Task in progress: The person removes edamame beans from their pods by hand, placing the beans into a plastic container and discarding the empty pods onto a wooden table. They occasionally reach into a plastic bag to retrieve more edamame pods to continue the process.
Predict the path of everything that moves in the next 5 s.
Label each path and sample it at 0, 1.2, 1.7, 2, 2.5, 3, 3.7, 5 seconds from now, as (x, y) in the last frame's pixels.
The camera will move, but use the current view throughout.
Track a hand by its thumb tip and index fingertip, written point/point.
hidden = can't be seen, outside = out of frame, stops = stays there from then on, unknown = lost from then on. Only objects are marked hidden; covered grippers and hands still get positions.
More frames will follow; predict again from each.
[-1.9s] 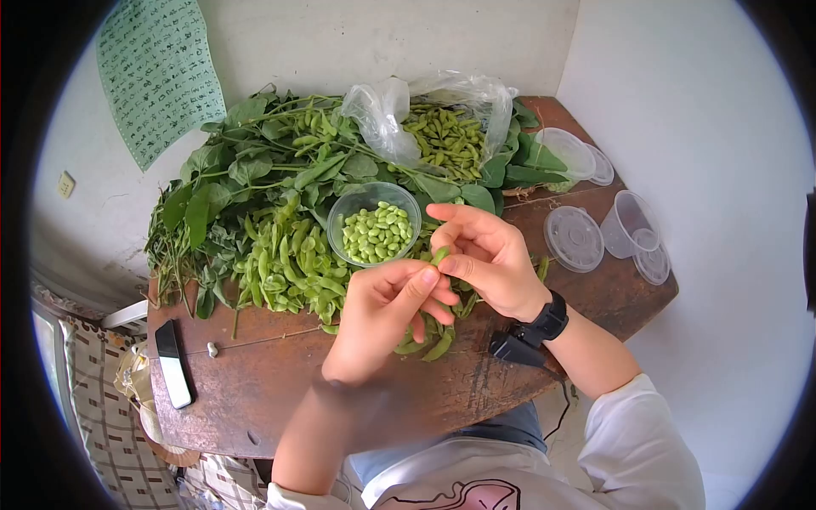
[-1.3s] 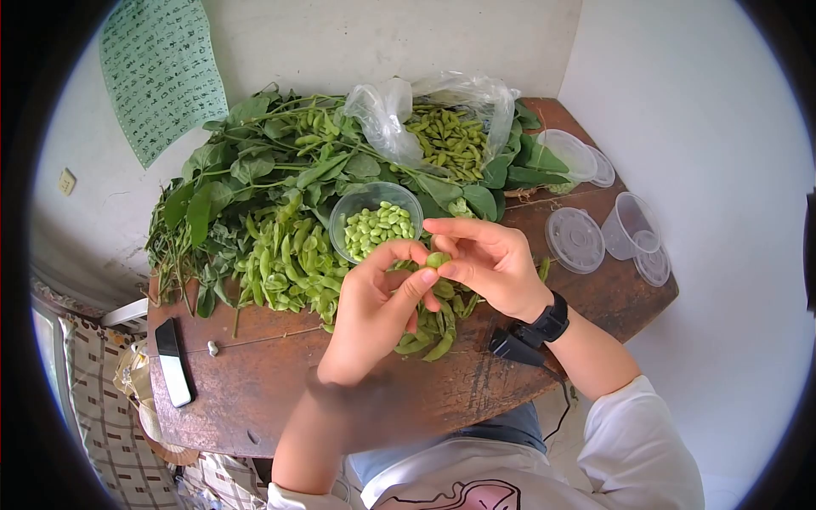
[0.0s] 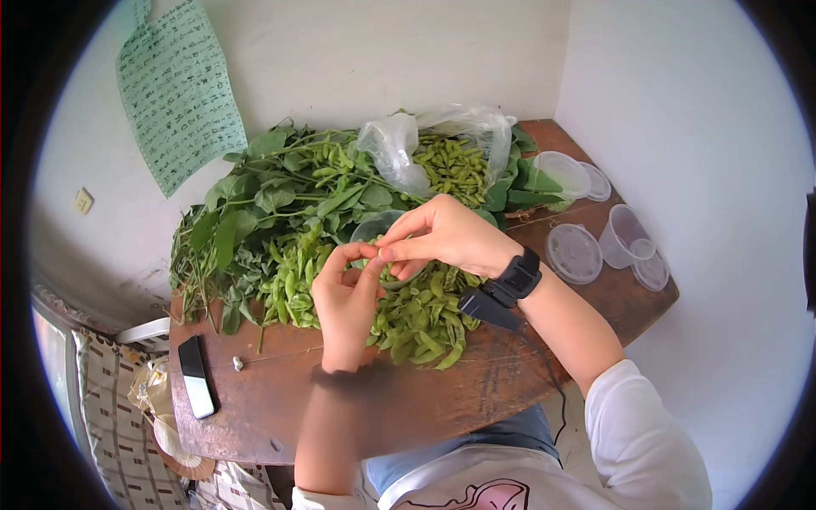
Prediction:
green edamame pod: (380, 252) (381, 260) (346, 244) (395, 260) hidden hidden hidden hidden
green edamame pod: hidden hidden hidden hidden hidden hidden (411, 256) (445, 304)
left hand: (378, 258)/(374, 255) (364, 266)/(369, 269) (352, 250)/(339, 230) (394, 271)/(392, 254) (424, 280)/(424, 268) (368, 255)/(371, 247) (413, 266)/(422, 257) (441, 312)/(446, 321)
right hand: (387, 251)/(378, 250) (382, 284)/(361, 265) (430, 192)/(423, 196) (485, 146)/(474, 153) (483, 164)/(483, 163) (473, 171)/(475, 174) (430, 263)/(413, 245) (447, 308)/(422, 278)

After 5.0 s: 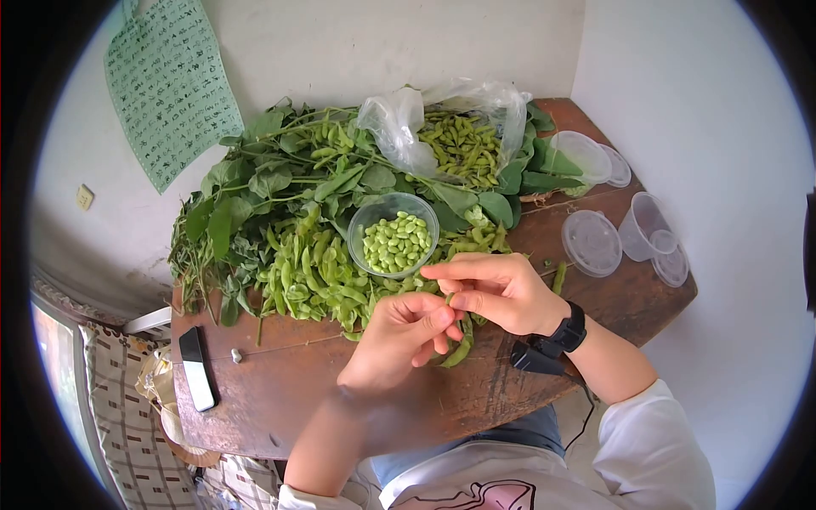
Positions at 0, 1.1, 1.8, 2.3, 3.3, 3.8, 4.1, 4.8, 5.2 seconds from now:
green edamame pod: (450, 301) (387, 228) (370, 217) (362, 220) (344, 223) (332, 223) hidden hidden hidden
left hand: (446, 310)/(451, 319) (395, 234)/(390, 239) (370, 224)/(365, 222) (361, 221)/(357, 216) (344, 220)/(336, 219) (307, 227)/(295, 219) (457, 299)/(448, 287) (448, 300)/(434, 296) (410, 248)/(406, 234)
right hand: (453, 307)/(424, 272) (399, 225)/(385, 182) (382, 215)/(378, 217) (378, 234)/(371, 225) (364, 230)/(365, 232) (388, 241)/(387, 225) (476, 147)/(481, 153) (472, 129)/(476, 128) (465, 155)/(455, 159)

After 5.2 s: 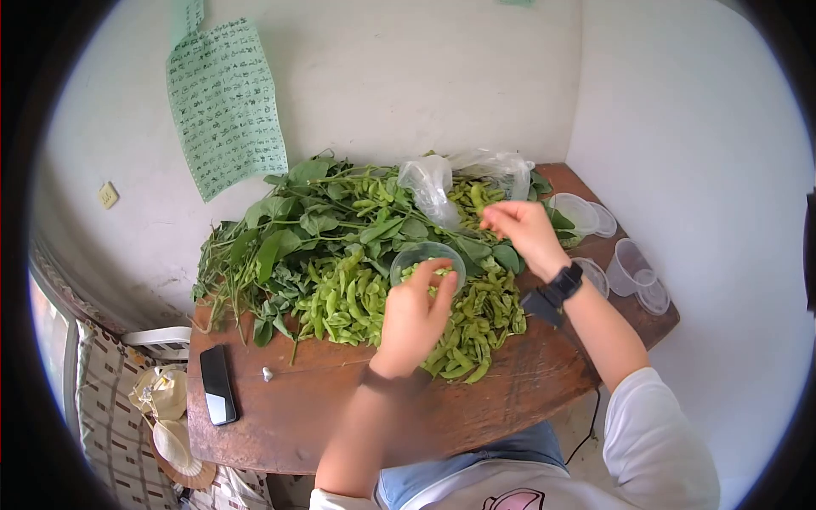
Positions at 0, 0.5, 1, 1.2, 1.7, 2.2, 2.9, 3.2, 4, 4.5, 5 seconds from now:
green edamame pod: (486, 217) (455, 291) (468, 302) (465, 300) (465, 307) (488, 333) (474, 312) (471, 314) (463, 308) (464, 311) (468, 315)
left hand: (452, 278)/(446, 269) (459, 304)/(456, 297) (461, 317)/(458, 299) (452, 315)/(451, 301) (443, 326)/(454, 298) (455, 346)/(476, 317) (452, 326)/(456, 306) (458, 324)/(460, 306) (447, 322)/(449, 303) (451, 320)/(448, 307) (457, 322)/(457, 328)
right hand: (488, 212)/(480, 216) (478, 293)/(466, 289) (482, 299)/(470, 290) (478, 301)/(468, 286) (476, 305)/(467, 305) (493, 324)/(499, 337) (487, 313)/(484, 299) (480, 317)/(491, 306) (477, 311)/(487, 302) (477, 309)/(477, 314) (477, 317)/(482, 310)

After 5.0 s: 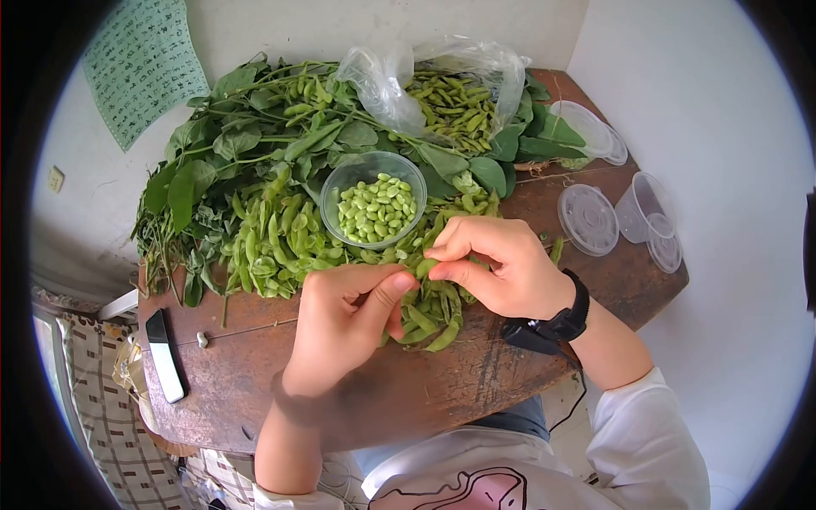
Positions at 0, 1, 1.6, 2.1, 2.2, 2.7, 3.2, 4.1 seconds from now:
green edamame pod: (425, 269) (417, 281) (418, 291) (427, 259) (422, 265) (422, 264) (419, 266) (412, 256)
left hand: (407, 280)/(410, 286) (398, 265)/(407, 312) (401, 277)/(415, 312) (403, 274)/(408, 244) (400, 272)/(409, 249) (406, 281)/(416, 249) (405, 270)/(414, 244) (390, 256)/(405, 253)
right hand: (438, 273)/(447, 263) (440, 297)/(440, 292) (445, 305)/(441, 300) (444, 269)/(437, 239) (438, 269)/(428, 245) (440, 268)/(430, 260) (434, 272)/(427, 262) (434, 268)/(423, 254)

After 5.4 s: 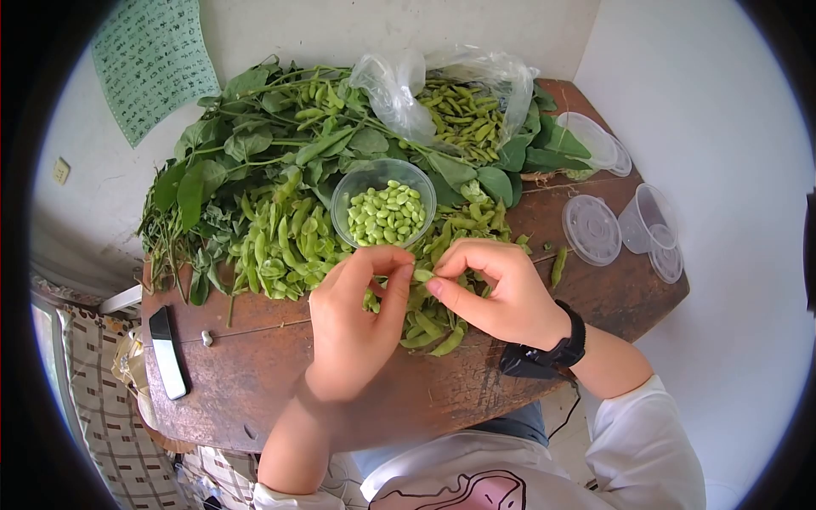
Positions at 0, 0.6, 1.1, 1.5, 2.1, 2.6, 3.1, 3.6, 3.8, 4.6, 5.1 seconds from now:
green edamame pod: (422, 274) (428, 272) (435, 279) (423, 270) (437, 264) (443, 273) (447, 271) (436, 301) (434, 300) (435, 279) (426, 278)
left hand: (399, 271)/(401, 257) (426, 287)/(422, 260) (422, 286)/(424, 267) (366, 243)/(363, 222) (410, 273)/(405, 251) (411, 291)/(418, 261) (405, 303)/(418, 276) (411, 311)/(423, 286) (424, 311)/(421, 290) (427, 287)/(431, 270) (414, 278)/(419, 264)
right hand: (436, 290)/(441, 284) (446, 278)/(449, 278) (443, 289)/(446, 285) (443, 270)/(442, 267) (449, 270)/(438, 238) (444, 285)/(435, 271) (440, 287)/(430, 279) (447, 313)/(444, 324) (444, 315)/(440, 316) (445, 289)/(445, 288) (444, 284)/(442, 280)

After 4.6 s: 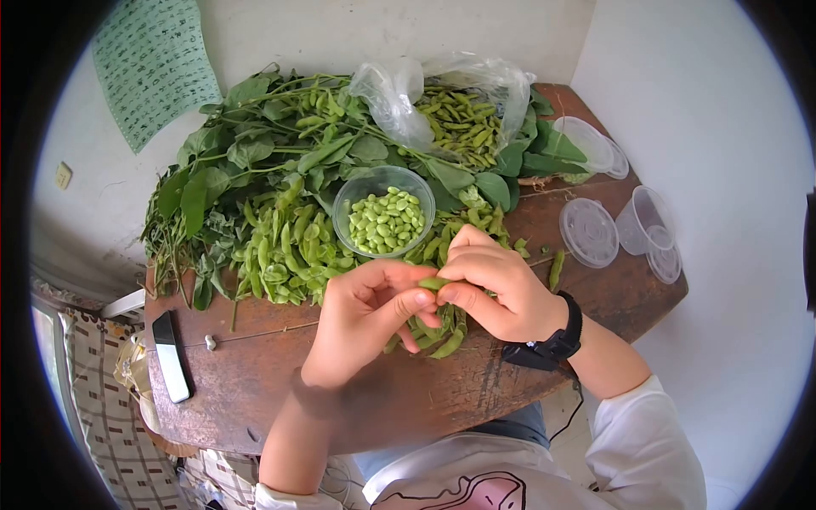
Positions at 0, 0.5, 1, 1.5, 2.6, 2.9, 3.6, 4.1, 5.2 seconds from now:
green edamame pod: (433, 283) (425, 282) (432, 287) (432, 275) (424, 272) (430, 276) (433, 280) (427, 271) (421, 266)
left hand: (426, 290)/(430, 274) (414, 282)/(418, 269) (421, 292)/(424, 271) (422, 294)/(434, 249) (416, 290)/(403, 233) (421, 295)/(409, 236) (429, 304)/(420, 250) (423, 290)/(386, 233) (412, 280)/(393, 239)
right hand: (443, 292)/(443, 291) (443, 288)/(440, 284) (442, 296)/(441, 289) (442, 289)/(444, 278) (442, 288)/(438, 277) (443, 287)/(438, 272) (445, 295)/(438, 278) (442, 284)/(435, 265) (447, 273)/(431, 249)

